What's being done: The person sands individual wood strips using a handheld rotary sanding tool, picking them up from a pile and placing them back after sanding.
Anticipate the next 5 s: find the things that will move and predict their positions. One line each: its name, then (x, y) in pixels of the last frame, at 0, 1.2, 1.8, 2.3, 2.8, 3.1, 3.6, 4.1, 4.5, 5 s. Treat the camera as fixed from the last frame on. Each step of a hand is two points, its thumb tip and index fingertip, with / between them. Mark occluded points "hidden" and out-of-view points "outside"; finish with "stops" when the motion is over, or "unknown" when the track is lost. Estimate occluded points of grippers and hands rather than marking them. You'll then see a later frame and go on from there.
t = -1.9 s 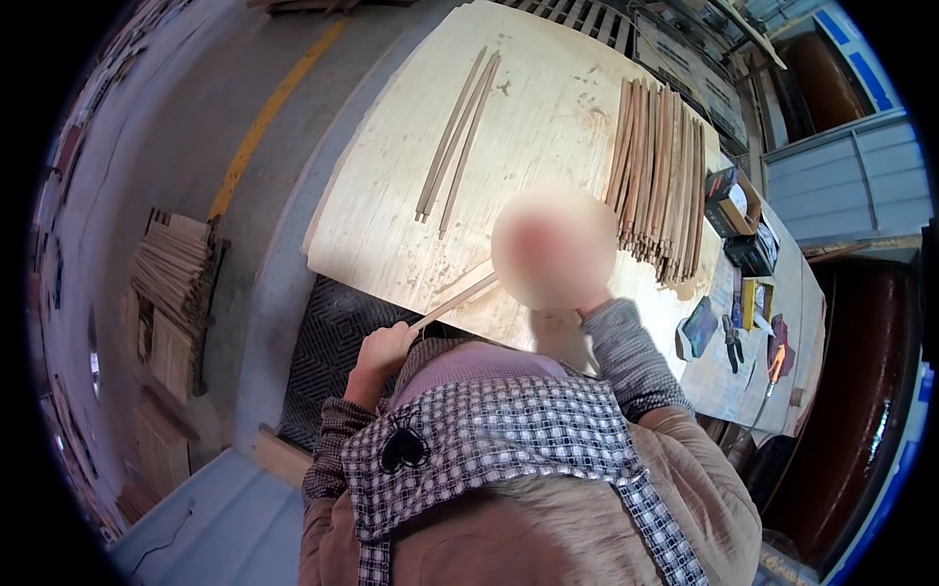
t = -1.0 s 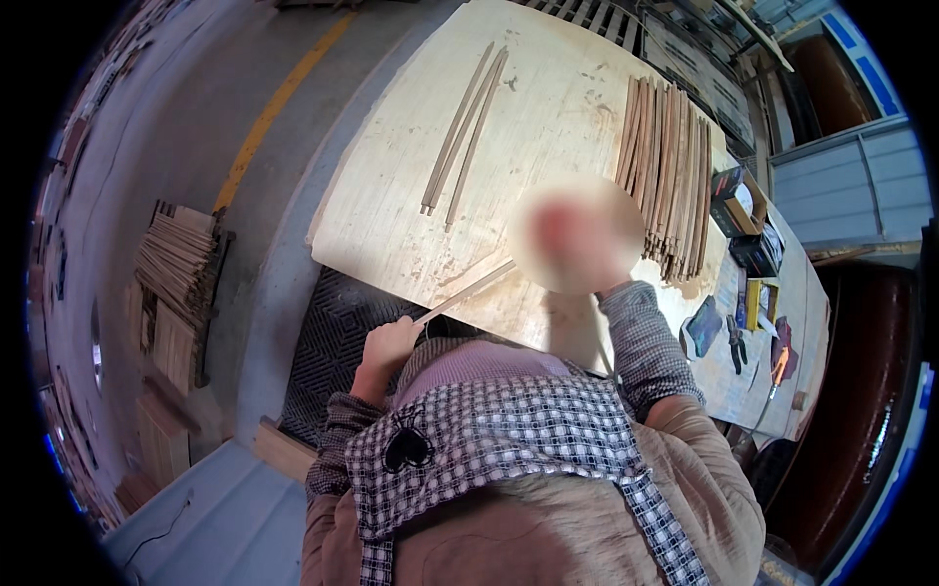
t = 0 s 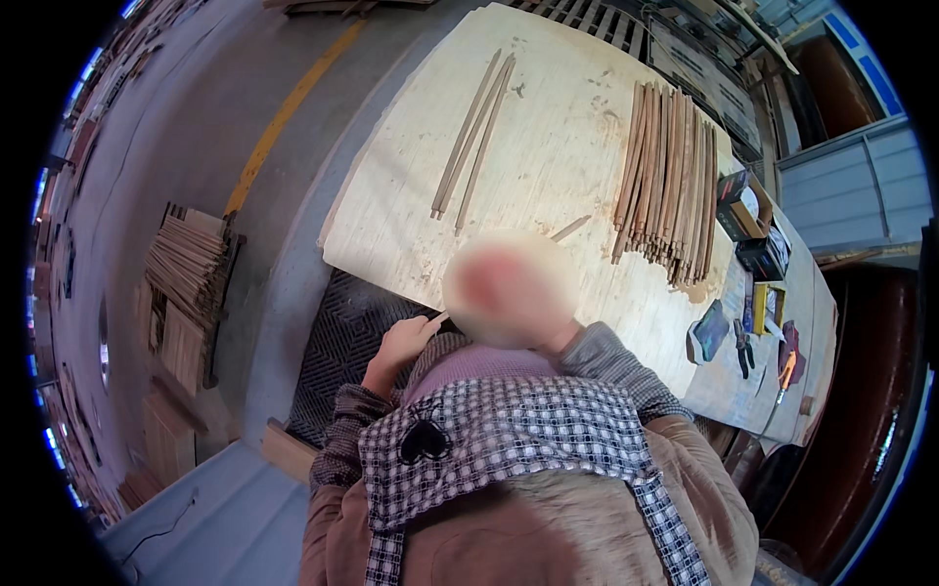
red handheld rotary sander: (489, 280) (486, 283) (552, 243) (535, 248) (511, 267) (585, 221) (489, 282) (553, 239) (582, 234) (517, 267)
right hand: (491, 296)/(479, 267) (489, 294)/(480, 265) (548, 252)/(556, 228) (532, 255)/(529, 227) (510, 277)/(503, 247) (583, 218)/(588, 208) (490, 291)/(480, 267) (546, 244)/(544, 229) (589, 237)/(593, 210) (518, 277)/(507, 255)

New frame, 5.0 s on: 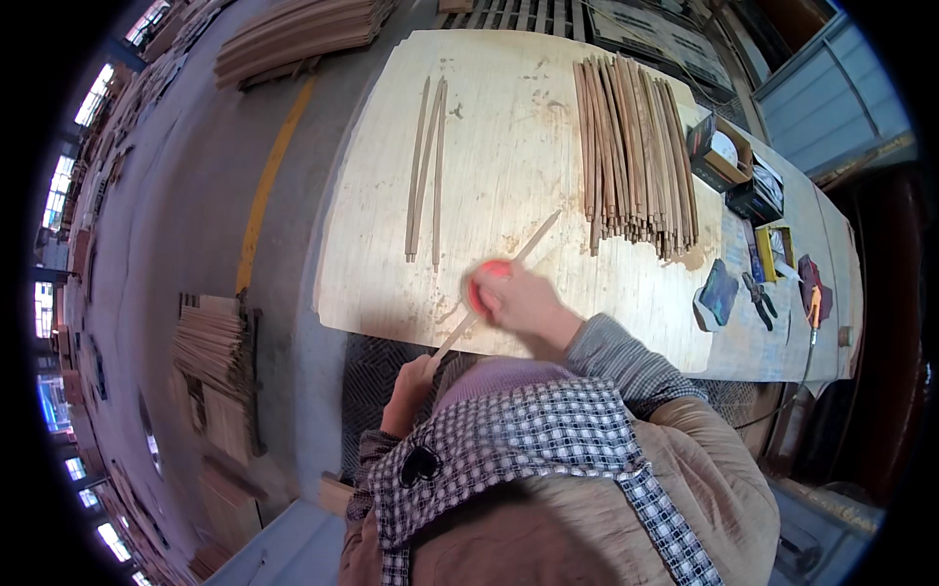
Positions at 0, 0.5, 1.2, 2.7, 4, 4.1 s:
red handheld rotary sander: (491, 289) (492, 291) (480, 290) (587, 311) (624, 314) (619, 311)
thin wood strip: (493, 290) (493, 287) (479, 298) (530, 360) (573, 223) (554, 248)
left hand: (441, 366)/(432, 369) (439, 358)/(427, 368) (444, 358)/(435, 364) (514, 315)/(500, 305) (530, 274)/(519, 272) (511, 308)/(501, 303)
right hand: (495, 297)/(480, 279) (489, 298)/(477, 281) (486, 294)/(478, 274) (600, 326)/(615, 266) (636, 332)/(655, 276) (632, 327)/(649, 271)

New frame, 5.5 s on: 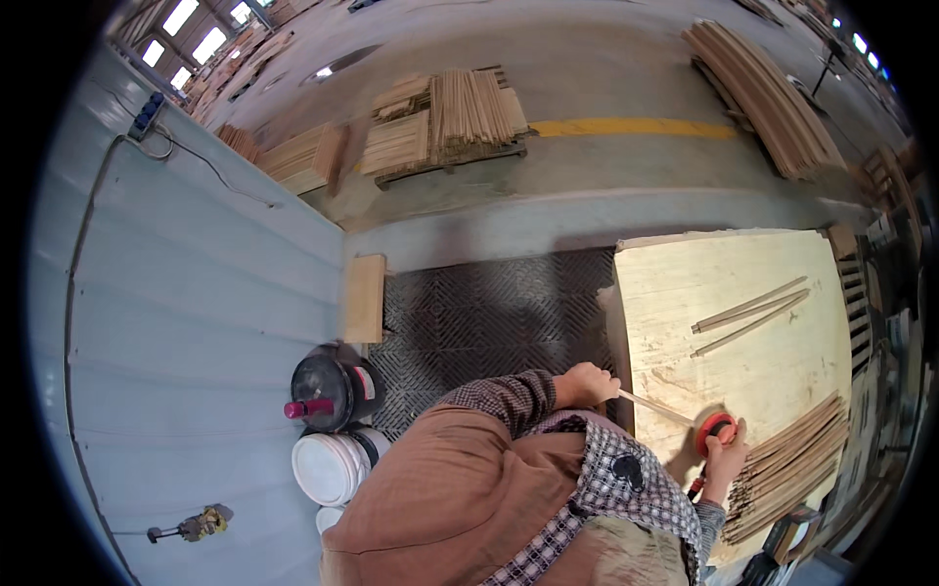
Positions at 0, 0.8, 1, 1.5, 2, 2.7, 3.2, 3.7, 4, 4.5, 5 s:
red handheld rotary sander: (714, 432) (672, 413) (704, 420) (669, 408) (723, 441) (687, 413) (728, 438) (724, 437) (696, 416) (726, 432) (713, 422)
thin wood strip: (672, 415) (669, 414) (663, 412) (666, 415) (668, 415) (653, 409) stops
left hand: (614, 397)/(604, 389) (606, 396)/(599, 392) (603, 387)/(588, 382) (602, 389)/(591, 381) (602, 387)/(589, 377) (598, 392)/(592, 382) (600, 382)/(590, 373) stops
right hand: (712, 440)/(741, 417) (657, 427)/(683, 402) (692, 430)/(722, 408) (661, 412)/(672, 397) (722, 445)/(741, 433) (677, 419)/(694, 401) (727, 438)/(740, 429) (732, 437)/(733, 431) (689, 419)/(701, 404) (723, 438)/(744, 422) (698, 421)/(721, 406)

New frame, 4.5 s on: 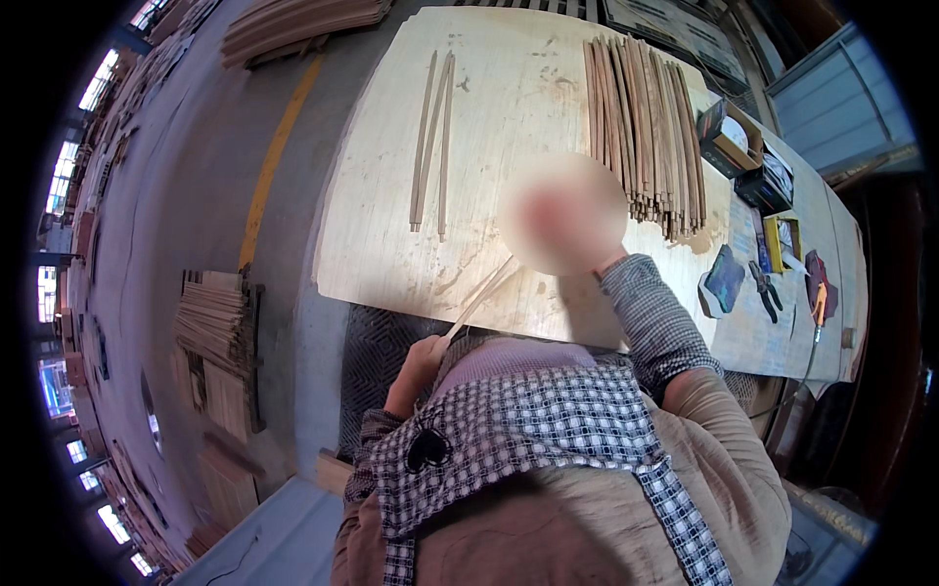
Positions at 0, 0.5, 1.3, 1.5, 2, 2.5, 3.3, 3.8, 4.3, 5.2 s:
red handheld rotary sander: (549, 217) (528, 231) (545, 214) (508, 256) (503, 268) (530, 241) (489, 282) (525, 235) (505, 264) (544, 216)
right hand: (553, 223)/(548, 190) (519, 250)/(513, 217) (544, 214)/(540, 184) (513, 267)/(504, 230) (504, 279)/(491, 252) (525, 244)/(524, 228) (497, 298)/(478, 267) (525, 250)/(520, 212) (506, 282)/(502, 254) (554, 222)/(547, 191)

